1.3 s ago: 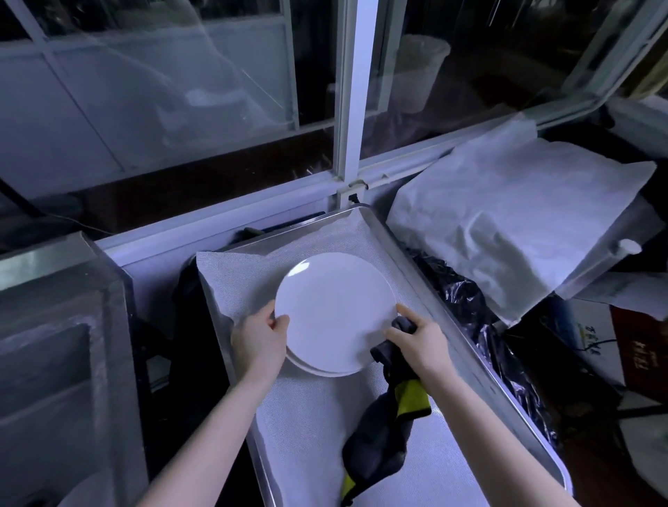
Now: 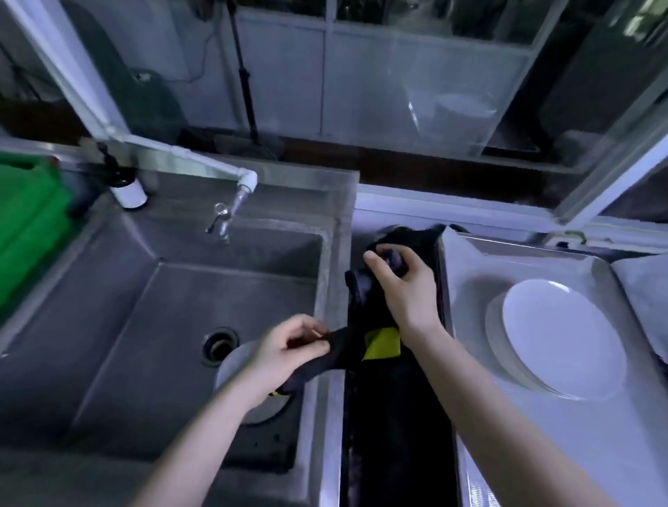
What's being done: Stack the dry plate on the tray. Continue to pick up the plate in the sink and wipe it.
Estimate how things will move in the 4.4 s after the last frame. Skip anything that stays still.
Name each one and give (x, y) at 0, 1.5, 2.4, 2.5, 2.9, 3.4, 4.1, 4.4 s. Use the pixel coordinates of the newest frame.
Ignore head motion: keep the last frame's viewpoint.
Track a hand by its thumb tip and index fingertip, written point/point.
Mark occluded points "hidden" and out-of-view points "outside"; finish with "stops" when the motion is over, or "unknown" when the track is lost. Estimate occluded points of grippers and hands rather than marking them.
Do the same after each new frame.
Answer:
white round plate: (252, 383) (252, 380) (209, 305) (204, 297) (190, 287) (180, 278) (156, 255) (138, 241)
dark gray and yellow cloth: (357, 332) (262, 413) (236, 352) (241, 345) (249, 242) (165, 277) (189, 296) (172, 267)
left hand: (324, 351)/(324, 341) (214, 383)/(222, 364) (176, 292)/(180, 274) (166, 281)/(170, 263) (151, 269)/(150, 243) (137, 264)/(137, 240) (126, 234)/(126, 206) (112, 220)/(106, 190)
right hand: (368, 253)/(374, 251) (271, 379)/(280, 360) (245, 308)/(249, 302) (249, 294)/(260, 296) (248, 170)/(259, 190) (144, 330)/(150, 309) (174, 269)/(189, 265) (172, 214)/(176, 226)

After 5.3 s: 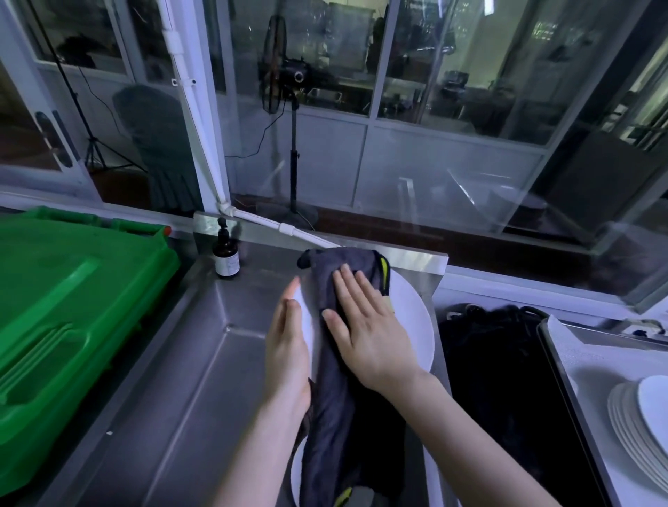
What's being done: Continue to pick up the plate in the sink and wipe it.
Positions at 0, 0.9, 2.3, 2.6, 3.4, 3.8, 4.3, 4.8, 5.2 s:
white round plate: (363, 326) (338, 321) (344, 343) (343, 334) (342, 320) (341, 331) (326, 367) (345, 331) (337, 369)
dark gray and yellow cloth: (353, 366) (358, 357) (403, 365) (393, 403) (381, 384) (404, 356) (406, 383) (366, 414) (413, 371)
left hand: (289, 297)/(299, 274) (269, 291)/(274, 267) (274, 289)/(289, 269) (276, 285)/(291, 261) (292, 303)/(294, 281) (294, 284)/(296, 264) (312, 307)/(324, 293) (294, 314)/(286, 293) (321, 311)/(334, 290)
right hand: (329, 308)/(338, 267) (347, 367)/(356, 323) (386, 309)/(387, 297) (385, 318)/(389, 308) (394, 314)/(396, 309) (387, 296)/(386, 285) (369, 323)/(372, 314) (388, 332)/(389, 320) (371, 321)/(374, 311)

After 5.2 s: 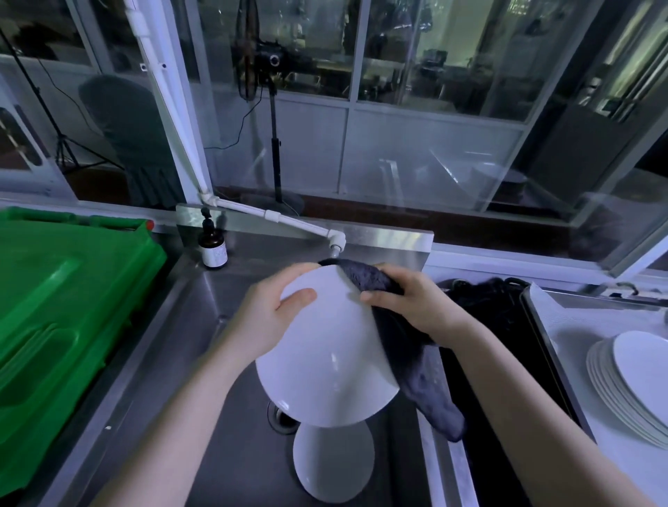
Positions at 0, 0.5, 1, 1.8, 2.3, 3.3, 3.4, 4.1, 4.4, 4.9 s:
white round plate: (330, 344) (326, 340) (330, 301) (323, 306) (326, 293) (319, 310) (308, 318) (325, 313) (319, 303) (320, 302)
dark gray and yellow cloth: (403, 340) (396, 365) (357, 379) (354, 381) (392, 322) (356, 329) (337, 346) (313, 335) (331, 343) (333, 323)
left hand: (311, 289)/(322, 268) (308, 281)/(320, 262) (284, 290)/(274, 266) (276, 297)/(275, 288) (295, 253)/(296, 239) (276, 266)/(264, 264) (284, 264)/(286, 273) (270, 286)/(276, 271) (266, 283)/(269, 261) (276, 285)/(273, 253)
right hand: (360, 295)/(362, 286) (369, 300)/(368, 292) (374, 299)/(375, 287) (371, 296)/(369, 287) (371, 258)/(368, 248) (357, 318)/(359, 300) (349, 343)/(342, 315) (298, 353)/(301, 309) (321, 305)/(328, 266) (319, 278)/(323, 244)

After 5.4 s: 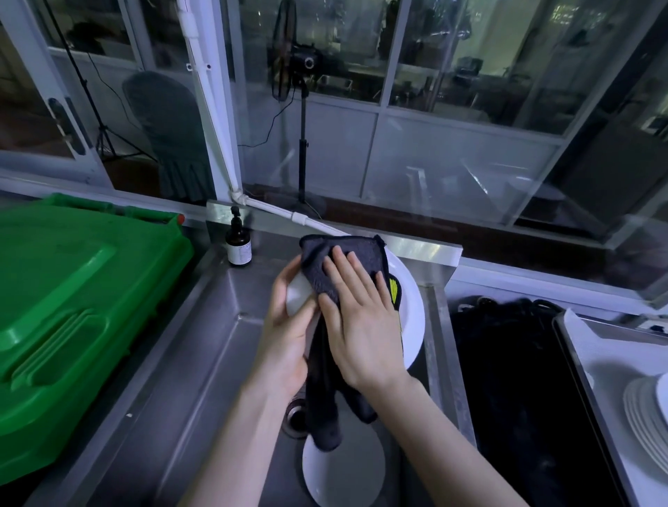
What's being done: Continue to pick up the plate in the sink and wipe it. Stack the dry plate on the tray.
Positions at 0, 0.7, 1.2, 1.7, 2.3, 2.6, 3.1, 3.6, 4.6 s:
white round plate: (355, 312) (334, 293) (333, 304) (339, 307) (338, 296) (354, 284) (427, 308) (567, 324) outside
dark gray and yellow cloth: (339, 319) (332, 332) (370, 386) (340, 356) (367, 337) (386, 433) (492, 401) (589, 448) outside
left hand: (327, 295)/(311, 257) (293, 280)/(279, 250) (287, 288)/(275, 256) (305, 289)/(295, 252) (299, 276)/(279, 248) (312, 267)/(295, 242) (390, 270)/(373, 249) (506, 262)/(524, 268) outside
right hand: (326, 292)/(327, 256) (314, 371)/(316, 326) (394, 284)/(394, 251) (333, 290)/(333, 256) (361, 379)/(357, 332) (417, 369)/(414, 333) (500, 356)/(496, 308) (639, 368)/(629, 353) outside

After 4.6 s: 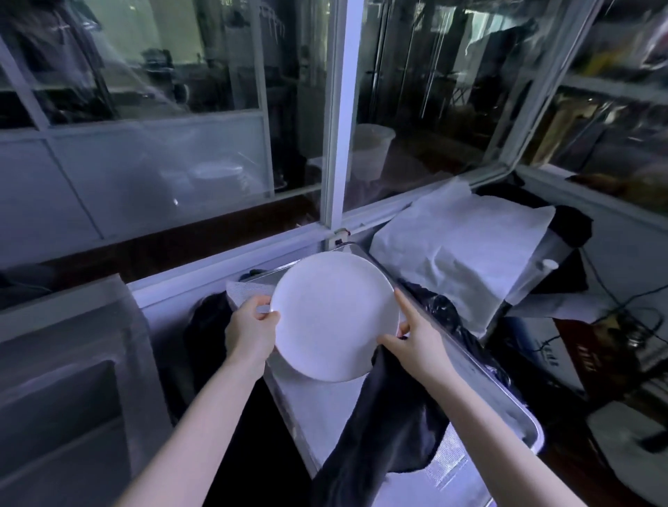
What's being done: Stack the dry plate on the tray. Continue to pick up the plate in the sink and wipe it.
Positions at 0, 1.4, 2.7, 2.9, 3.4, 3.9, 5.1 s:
white round plate: (335, 316) (355, 304) (55, 428) stops
dark gray and yellow cloth: (384, 429) (383, 405) outside outside outside outside outside
left hand: (274, 313)/(277, 301) (300, 320)/(292, 305) outside outside outside outside outside
right hand: (381, 337)/(390, 281) (384, 321)/(387, 295) outside outside outside outside outside

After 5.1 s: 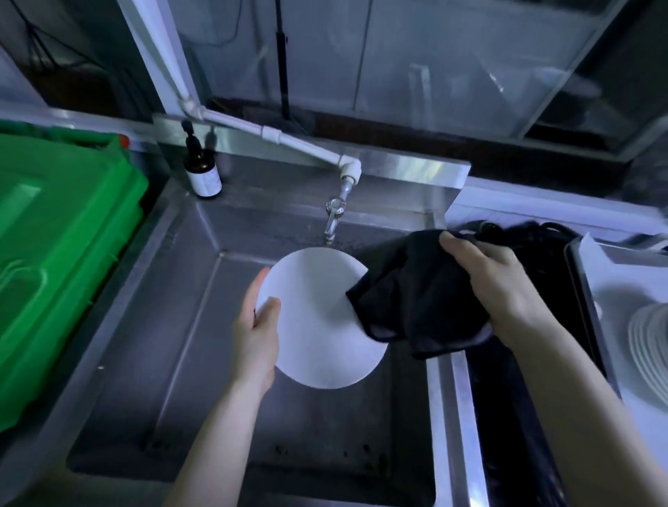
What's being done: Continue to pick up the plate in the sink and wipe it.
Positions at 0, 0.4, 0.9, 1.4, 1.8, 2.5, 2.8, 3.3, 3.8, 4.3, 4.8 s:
white round plate: (324, 318) (329, 304) (326, 283) (309, 256) (347, 282) (341, 278) (297, 256) (332, 301) (313, 276) (336, 261) (328, 285)
dark gray and yellow cloth: (423, 295) (347, 289) (340, 302) (349, 325) (343, 280) (361, 291) (339, 323) (418, 323) (378, 306) (373, 327) (411, 309)
left hand: (272, 300)/(268, 267) (274, 278)/(265, 241) (259, 263)/(251, 226) (218, 233)/(218, 197) (260, 247)/(263, 217) (254, 246)/(263, 216) (208, 234)/(208, 200) (245, 237)/(259, 206) (229, 223)/(245, 190) (267, 253)/(265, 231) (270, 229)/(277, 206)
right hand: (440, 235)/(431, 264) (339, 363)/(351, 339) (308, 347)/(291, 303) (339, 249)/(357, 199) (293, 244)/(299, 188) (310, 238)/(320, 183) (350, 273)/(374, 216) (351, 222)/(351, 207) (370, 233)/(374, 228) (399, 234)/(396, 228) (356, 210)/(368, 208)

